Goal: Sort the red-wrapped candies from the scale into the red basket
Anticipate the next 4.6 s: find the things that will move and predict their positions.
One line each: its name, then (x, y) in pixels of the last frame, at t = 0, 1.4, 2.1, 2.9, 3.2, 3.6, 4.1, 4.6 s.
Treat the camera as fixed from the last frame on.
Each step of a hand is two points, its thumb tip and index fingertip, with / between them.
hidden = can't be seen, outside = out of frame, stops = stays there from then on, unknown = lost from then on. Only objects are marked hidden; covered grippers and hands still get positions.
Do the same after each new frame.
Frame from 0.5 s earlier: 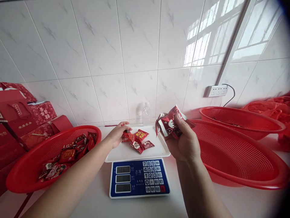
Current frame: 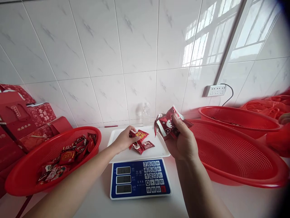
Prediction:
bunch of red-wrapped candies: (169, 124) (132, 141) (122, 141) (81, 131) (83, 134) (87, 134) (91, 135) (95, 136)
small bright red candy: (133, 134) hidden hidden (127, 144) stops
dark red patterned candy packet: (148, 145) (148, 145) (148, 145) (148, 145) (146, 145) (144, 144) (147, 141) (182, 119)
left hand: (141, 137)/(136, 133) (117, 129)/(128, 127) (131, 141)/(130, 132) (78, 125)/(84, 119) (77, 128)/(83, 122) (81, 130)/(87, 124) (86, 130)/(91, 125) (90, 132)/(95, 125)
right hand: (173, 114)/(171, 114) (130, 136)/(130, 132) (124, 157)/(128, 123) (145, 135)/(142, 128) (132, 153)/(128, 144) (140, 146)/(137, 139) (148, 143)/(145, 143) (181, 120)/(180, 118)

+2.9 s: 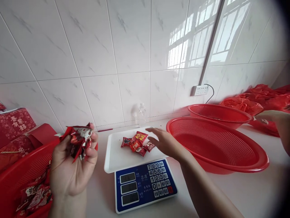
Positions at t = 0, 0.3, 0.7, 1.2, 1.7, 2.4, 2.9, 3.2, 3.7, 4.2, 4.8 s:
bunch of red-wrapped candies: (79, 140) (82, 144) (88, 144) (93, 144) (98, 144) (100, 145) (101, 145) (102, 145) (103, 146) (105, 146) (107, 145)
red candy packet with yellow lettering: (140, 137) (140, 137) (140, 137) (140, 137) (140, 137) (144, 136) (147, 142) (147, 140) (149, 137) (158, 124) (194, 139)
dark red patterned candy packet: (150, 146) (148, 146) (147, 146) (149, 142) (180, 117) hidden hidden hidden hidden hidden hidden
left hand: (75, 134)/(82, 126) (75, 137)/(82, 129) (81, 139)/(87, 131) (86, 139)/(91, 132) (91, 141)/(95, 131) (93, 140)/(99, 131) (96, 140)/(100, 130) (91, 135)/(99, 126) (99, 141)/(101, 132) (99, 141)/(101, 130) (102, 141)/(105, 132)
right hand: (148, 137)/(144, 130) (136, 158)/(130, 148) (143, 149)/(139, 142) (150, 145)/(147, 145) (181, 119)/(179, 117) (141, 145)/(137, 142) (148, 147)/(144, 139) (146, 147)/(145, 134) (148, 143)/(145, 129) (158, 128)/(157, 119) (141, 148)/(141, 145)

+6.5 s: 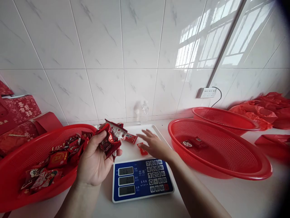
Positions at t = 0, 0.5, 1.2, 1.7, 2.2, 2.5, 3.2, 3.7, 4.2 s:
bunch of red-wrapped candies: (112, 139) (114, 139) (114, 138) (116, 138) (117, 139) (116, 138) (122, 138) (129, 144) (120, 137)
red candy with black-and-white label: (131, 138) (131, 138) (136, 140) (141, 127) hidden hidden hidden hidden hidden
small bright red candy: (143, 150) (143, 150) (143, 150) (143, 150) (143, 150) (145, 147) (179, 124) hidden hidden
left hand: (106, 133)/(108, 126) (110, 133)/(111, 128) (112, 132)/(113, 127) (112, 133)/(113, 128) (114, 134)/(115, 127) (114, 133)/(114, 129) (121, 132)/(119, 127) (134, 138)/(132, 132) (124, 130)/(121, 129)
right hand: (139, 143)/(137, 134) (129, 147)/(128, 143) (137, 143)/(137, 144) (142, 132)/(139, 126) (178, 121)/(179, 113) (145, 150)/(142, 145) (169, 123)/(169, 117) (141, 134)/(143, 143) (150, 125)/(150, 133)

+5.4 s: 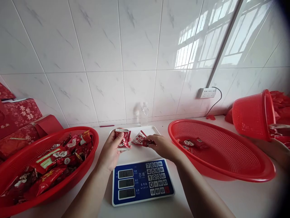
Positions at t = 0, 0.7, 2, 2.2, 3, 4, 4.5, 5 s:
bunch of red-wrapped candies: (122, 139) (131, 143) (122, 137) (124, 137) (156, 131) (168, 127) (170, 125) (164, 127)
small dark red-and-black candy: hidden hidden (129, 142) (131, 144) (149, 145) stops
left hand: (125, 132)/(124, 130) (142, 146)/(137, 134) (126, 134)/(122, 129) (129, 137)/(126, 130) (88, 139)/(92, 130) (127, 134)/(128, 124) (104, 131)/(103, 130) (66, 167)/(68, 158)
right hand: (150, 144)/(144, 142) (138, 141)/(140, 146) (136, 149)/(130, 148) (137, 141)/(131, 132) (159, 126)/(154, 120) (171, 120)/(164, 115) (172, 119)/(166, 116) (165, 122)/(160, 119)

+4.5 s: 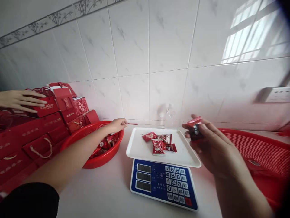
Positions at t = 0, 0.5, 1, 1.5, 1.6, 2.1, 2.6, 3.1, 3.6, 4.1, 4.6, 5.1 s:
bunch of red-wrapped candies: (194, 128) (188, 130) (188, 129) (187, 130) (189, 130) (190, 130) (189, 129) (181, 130) (152, 136) (146, 137) (114, 125) (115, 126)
small red-and-white candy: hidden hidden (106, 132) (102, 122) (105, 122) (142, 127) (159, 136) (156, 137) stops
left hand: (128, 126)/(128, 125) (100, 148)/(102, 142) (106, 135)/(107, 133) (109, 125)/(106, 123) (111, 125)/(108, 122) (146, 133)/(145, 126) (164, 137)/(167, 134) (150, 124)/(157, 122) (158, 139)/(157, 128) (152, 137)/(157, 134) (113, 119)/(114, 117) (113, 119)/(116, 117)
right hand: (198, 122)/(191, 119) (189, 124)/(184, 121) (190, 124)/(185, 120) (189, 124)/(184, 121) (190, 124)/(185, 121) (193, 124)/(187, 119) (192, 124)/(187, 120) (183, 127)/(178, 123) (157, 141)/(156, 124) (152, 144)/(150, 128) (172, 137)/(168, 128) (156, 151)/(151, 143)

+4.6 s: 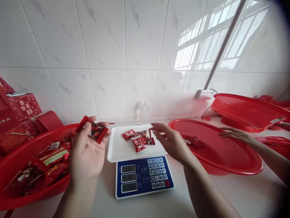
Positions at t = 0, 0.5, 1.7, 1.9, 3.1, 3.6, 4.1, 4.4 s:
bunch of red-wrapped candies: (93, 130) (95, 131) (124, 136) (125, 136) (125, 137) (125, 138) (124, 137) (122, 136)
white-and-red printed candy packet: (145, 134) (145, 134) (147, 130) (152, 124) (206, 152) stops
red candy packet with white print and edge: (139, 144) (139, 144) (139, 144) (139, 144) (139, 144) (139, 144) (160, 122) hidden
small dark red-and-black candy: (150, 141) (150, 141) (150, 141) (150, 141) (172, 123) (208, 147) stops
left hand: (90, 122)/(92, 119) (92, 122)/(95, 120) (126, 128)/(129, 129) (126, 128)/(130, 130) (126, 128)/(129, 130) (127, 128)/(130, 130) (126, 128)/(129, 130) (123, 127)/(127, 129)
right hand: (155, 133)/(150, 125) (140, 149)/(133, 142) (150, 132)/(147, 132) (157, 126)/(154, 124) (173, 124)/(168, 120) (137, 147)/(136, 141) (165, 129)/(159, 123) (164, 128)/(164, 121)

